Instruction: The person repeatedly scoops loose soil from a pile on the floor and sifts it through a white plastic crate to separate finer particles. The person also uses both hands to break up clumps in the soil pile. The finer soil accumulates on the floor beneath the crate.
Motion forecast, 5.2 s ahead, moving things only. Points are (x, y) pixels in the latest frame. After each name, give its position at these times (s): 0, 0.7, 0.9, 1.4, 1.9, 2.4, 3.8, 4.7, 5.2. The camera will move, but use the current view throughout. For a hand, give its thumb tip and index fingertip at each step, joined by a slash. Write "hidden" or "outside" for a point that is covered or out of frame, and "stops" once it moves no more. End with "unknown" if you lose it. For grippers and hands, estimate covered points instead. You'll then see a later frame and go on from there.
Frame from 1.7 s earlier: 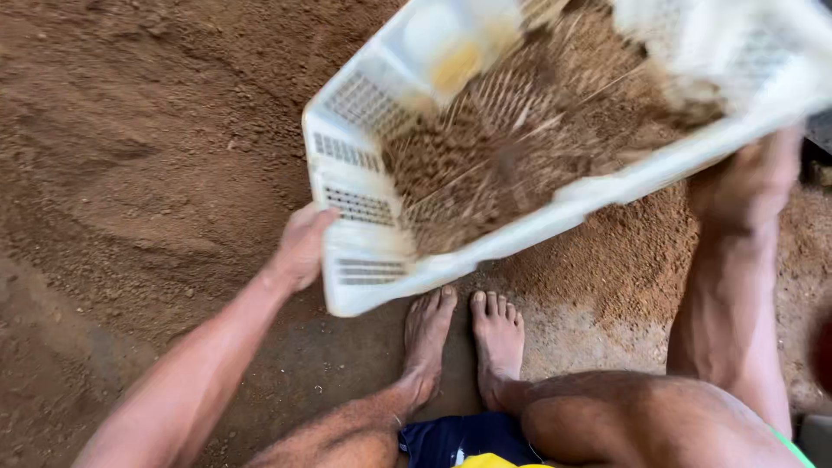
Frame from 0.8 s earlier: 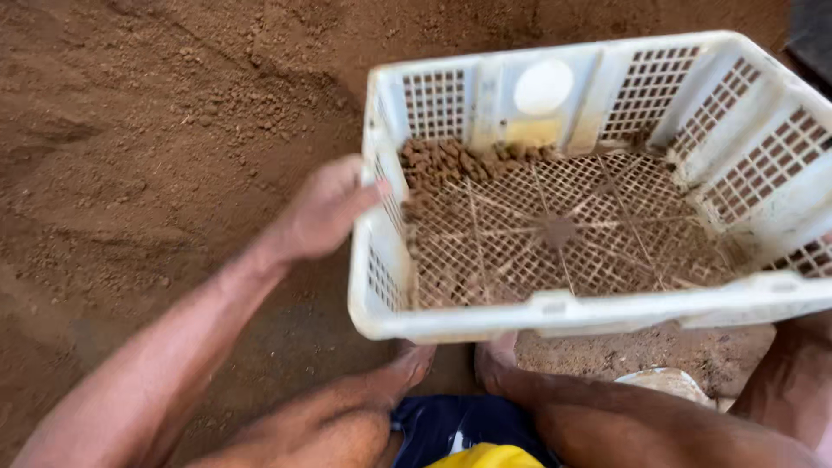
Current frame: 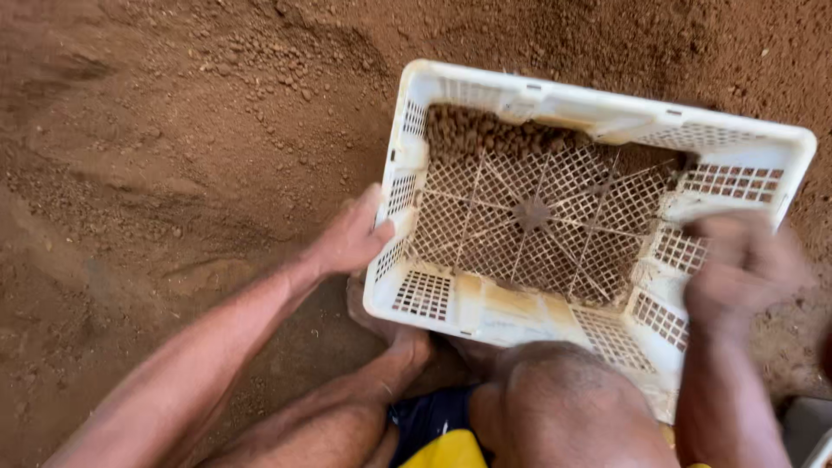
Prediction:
white plastic crate: (566, 227) (514, 224) (507, 219) (505, 211) (515, 207) (513, 211) (510, 206) (519, 214) (519, 218)
left hand: (392, 220)/(392, 204) (359, 219)/(347, 170) (373, 192)/(335, 129) (367, 130)/(358, 77) (377, 123)/(368, 71) (385, 125)/(376, 77) (381, 125)/(370, 76) stops
right hand: (729, 223)/(700, 226) (491, 190)/(508, 148) (431, 207)/(436, 156) (414, 197)/(414, 151) (414, 195)/(418, 138) (411, 187)/(413, 147) (406, 209)/(415, 158) (420, 277)/(403, 240) (415, 197)/(421, 137)

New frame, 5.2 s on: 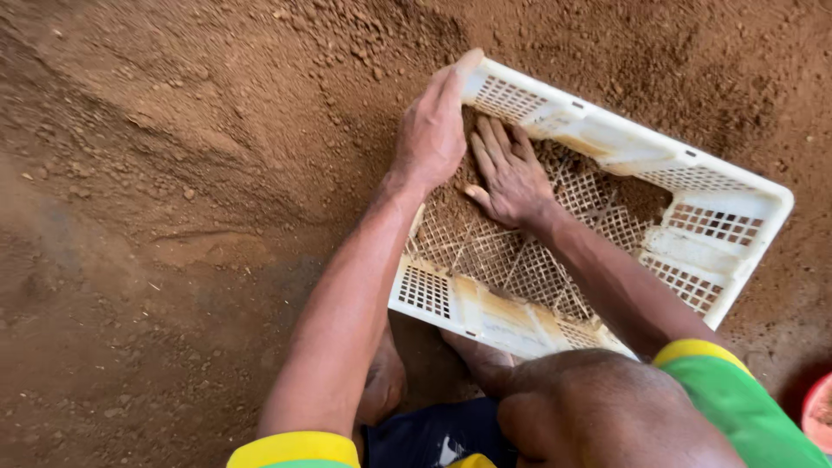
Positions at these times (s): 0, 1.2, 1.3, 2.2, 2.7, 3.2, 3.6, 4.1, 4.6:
white plastic crate: (575, 224) (584, 223) (581, 219) (558, 225) (528, 216) (551, 188) (550, 205) (542, 218) (534, 215)
left hand: (453, 103)/(471, 52) (456, 105)/(475, 57) (455, 107)/(473, 58) (432, 110)/(447, 54) (413, 127)/(421, 100) (404, 126)/(411, 68) (400, 130)/(409, 71) (419, 112)/(434, 56) (412, 110)/(428, 56)
right hand: (459, 185)/(475, 129) (499, 199)/(502, 190) (499, 199)/(503, 193) (544, 171)/(548, 167) outside unknown

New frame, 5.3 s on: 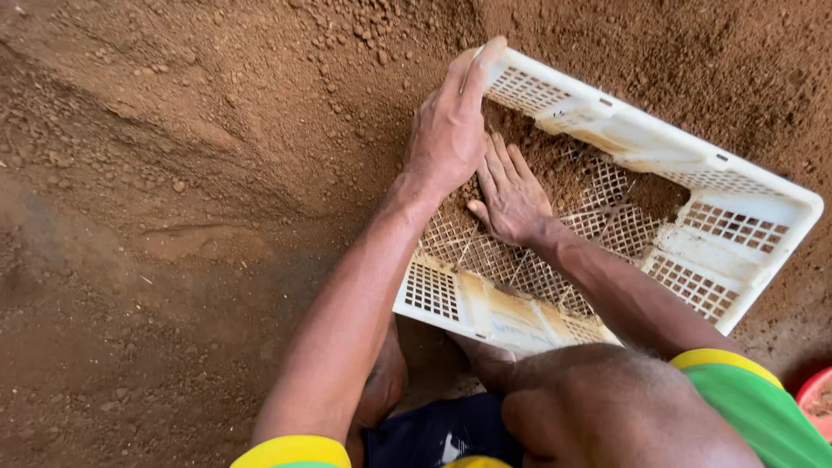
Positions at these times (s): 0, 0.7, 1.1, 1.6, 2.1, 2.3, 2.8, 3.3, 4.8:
white plastic crate: (591, 214) (584, 213) (581, 198) (593, 199) (588, 213) (591, 212) (586, 215) (573, 206) (578, 189)
left hand: (467, 100)/(492, 40) (462, 100)/(489, 38) (460, 89)/(488, 29) (461, 89)/(487, 29) (463, 94)/(490, 33) (465, 96)/(491, 34) (464, 95)/(493, 33) (447, 93)/(473, 29) (441, 80)/(460, 15)
right hand: (463, 194)/(478, 140) (427, 224)/(440, 171) (482, 276)/(468, 233) (435, 264)/(414, 236) (477, 235)/(471, 184) (478, 189)/(485, 124) (491, 183)/(517, 133) (522, 199)/(564, 151) (478, 187)/(506, 137)

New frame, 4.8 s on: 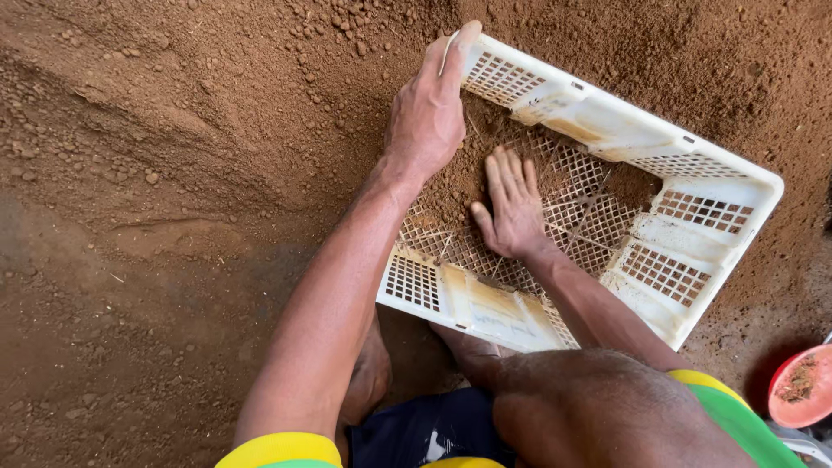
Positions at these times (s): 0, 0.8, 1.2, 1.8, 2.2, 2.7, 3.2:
white plastic crate: (572, 202) (571, 208) (573, 211) (572, 207) (555, 236) (525, 241) (583, 272)
left hand: (445, 93)/(466, 33) (449, 97)/(473, 36) (450, 95)/(475, 34) (449, 98)/(464, 29) (462, 85)/(453, 44) (339, 88)/(348, 93) (452, 221)/(453, 211)
right hand: (477, 197)/(504, 149) (439, 262)/(418, 239) (494, 180)/(495, 141) (445, 190)/(463, 143) (459, 218)/(458, 176) (643, 289)/(662, 281) (431, 293)/(450, 279)

